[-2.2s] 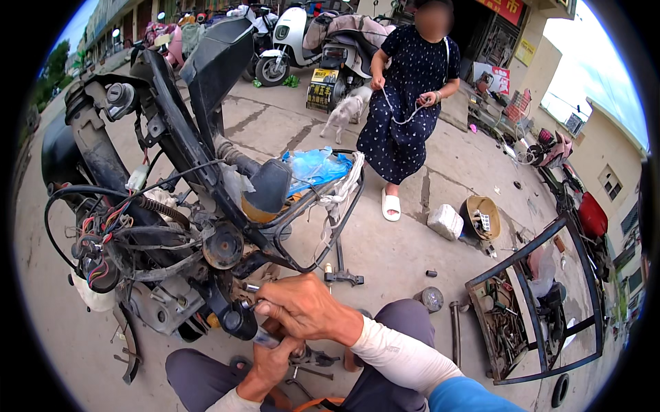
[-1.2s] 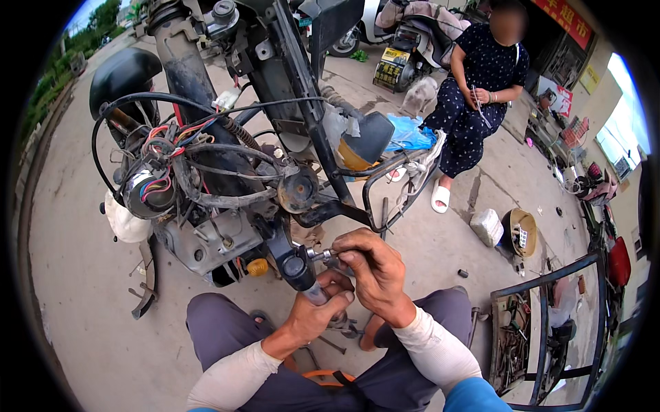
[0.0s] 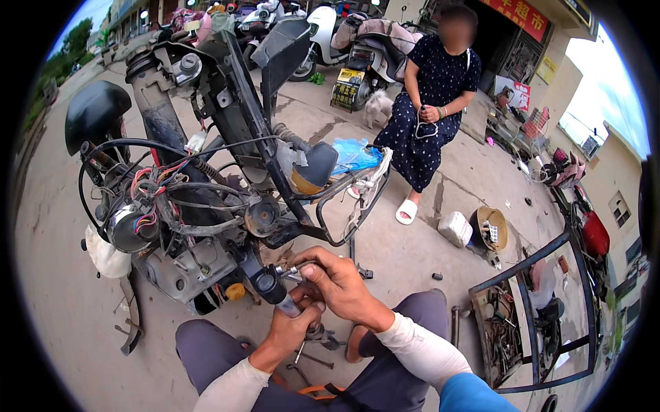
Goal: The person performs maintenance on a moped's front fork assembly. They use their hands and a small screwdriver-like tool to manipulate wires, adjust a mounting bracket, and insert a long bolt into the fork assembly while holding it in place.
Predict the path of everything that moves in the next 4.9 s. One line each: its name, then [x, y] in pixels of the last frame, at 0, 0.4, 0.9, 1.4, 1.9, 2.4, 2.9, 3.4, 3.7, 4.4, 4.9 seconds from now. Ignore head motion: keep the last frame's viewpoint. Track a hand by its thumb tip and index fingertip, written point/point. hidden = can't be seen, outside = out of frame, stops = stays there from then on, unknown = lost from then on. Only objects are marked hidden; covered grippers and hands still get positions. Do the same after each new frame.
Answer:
L-shaped hex key: [301, 270] [315, 260] [332, 265] [317, 266] [333, 281] [331, 282] [339, 283] [323, 274] [317, 277] [315, 272] [311, 276]
steel clamp bolt: [288, 272] [294, 267] [302, 266] [294, 270] [292, 267] [290, 268] [297, 267] [292, 268] [292, 273] [280, 272] [279, 272]
left hand: [323, 306]/[321, 301] [329, 299]/[328, 297] [331, 301]/[329, 298] [328, 304]/[327, 301] [323, 302]/[324, 297] [295, 296]/[293, 262] [300, 295]/[294, 262] [300, 297]/[290, 266] [320, 318]/[317, 298] [320, 316]/[316, 302] [318, 318]/[314, 302]
right hand: [304, 266]/[295, 262] [319, 246]/[311, 269] [328, 253]/[318, 265] [318, 262]/[308, 259] [312, 253]/[311, 275] [306, 255]/[308, 275] [326, 258]/[319, 268] [300, 270]/[294, 259] [296, 273]/[293, 267] [286, 274]/[285, 267] [287, 275]/[294, 272]

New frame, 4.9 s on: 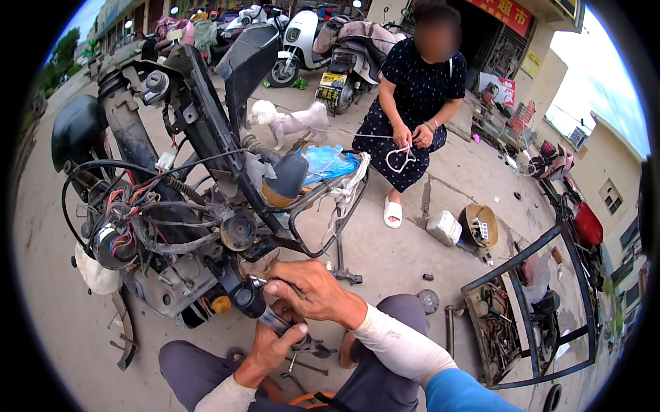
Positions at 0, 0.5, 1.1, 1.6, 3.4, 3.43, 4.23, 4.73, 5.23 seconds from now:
right hand: [269, 287]/[276, 284] [264, 290]/[265, 278] [273, 284]/[283, 286] [267, 290]/[263, 278] [266, 293]/[266, 286] [265, 294]/[265, 286] [270, 291]/[275, 288] [269, 291]/[270, 286] [275, 286]/[271, 283]

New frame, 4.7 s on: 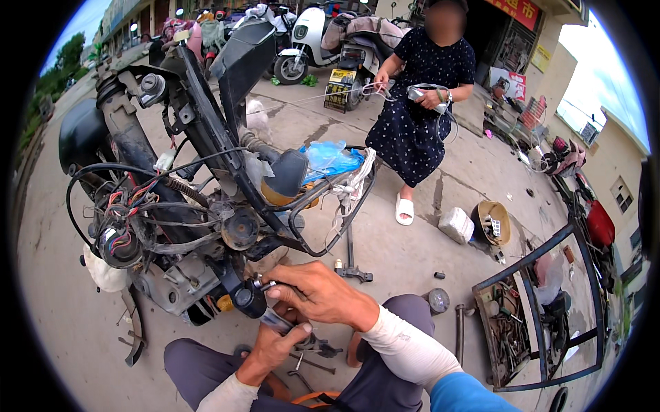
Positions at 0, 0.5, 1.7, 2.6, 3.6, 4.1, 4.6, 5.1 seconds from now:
chrome and black fork leg: [288, 329] [294, 326] [288, 327] [290, 333] [307, 333] [305, 332] [304, 330] [298, 336]
L-shaped hex key: [284, 285] [297, 279] [304, 288] [342, 341] hidden hidden hidden hidden
steel clamp bolt: [266, 285] [276, 281] [269, 289] [336, 341] [369, 312] [380, 307] [381, 322] [379, 323]
left hand: [309, 327]/[303, 309] [316, 324]/[314, 306] [312, 320]/[309, 308] [290, 331]/[289, 338] [286, 339]/[289, 344] [284, 340]/[290, 338] [276, 338]/[255, 309] [239, 346]/[218, 316]
right hand: [271, 291]/[273, 285] [277, 285]/[275, 282] [274, 284]/[282, 289] [365, 347]/[349, 330] [393, 312]/[382, 301] [399, 307]/[392, 299] [399, 324]/[391, 314] [398, 327]/[391, 315]

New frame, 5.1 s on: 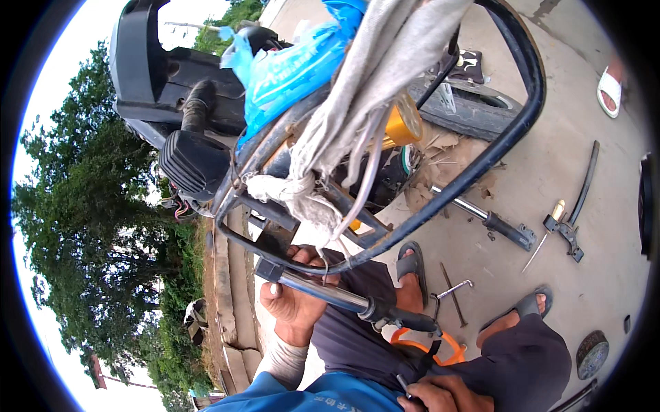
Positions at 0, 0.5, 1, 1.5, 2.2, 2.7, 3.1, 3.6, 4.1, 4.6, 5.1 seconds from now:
chrome and black fork leg: [363, 306] [359, 306] [359, 303] [360, 301] [368, 308] [380, 312] [367, 300] [389, 290] [373, 292] stops
L-shaped hex key: hidden [480, 399] [510, 300] hidden hidden hidden [583, 239] [536, 294] [361, 288] [348, 292] [346, 276]
steel clamp bolt: [402, 382] [460, 357] [507, 289] hidden hidden hidden [578, 227] [515, 257] [332, 254] [323, 261] [329, 255]
black T-shaped steering stem: [572, 216] [572, 216] [572, 216] [572, 216] [570, 217] [562, 199] stops
left hand: [274, 290]/[289, 254] [352, 317]/[367, 284] [363, 315]/[385, 289] [367, 317]/[388, 291] [366, 315]/[390, 292] [363, 321]/[390, 293] [374, 308]/[393, 290] [398, 269]/[407, 274] [391, 290]/[399, 297] [390, 296]/[399, 300] [394, 300]/[404, 299]
right hand: [409, 405]/[418, 392] [459, 377]/[474, 366] [502, 300]/[514, 294] [553, 265]/[554, 268] [569, 250]/[567, 251] [563, 243]/[568, 249] [579, 235]/[579, 231] [517, 278]/[530, 252] [346, 270]/[338, 257] [338, 277]/[324, 261] [337, 265]/[327, 250]

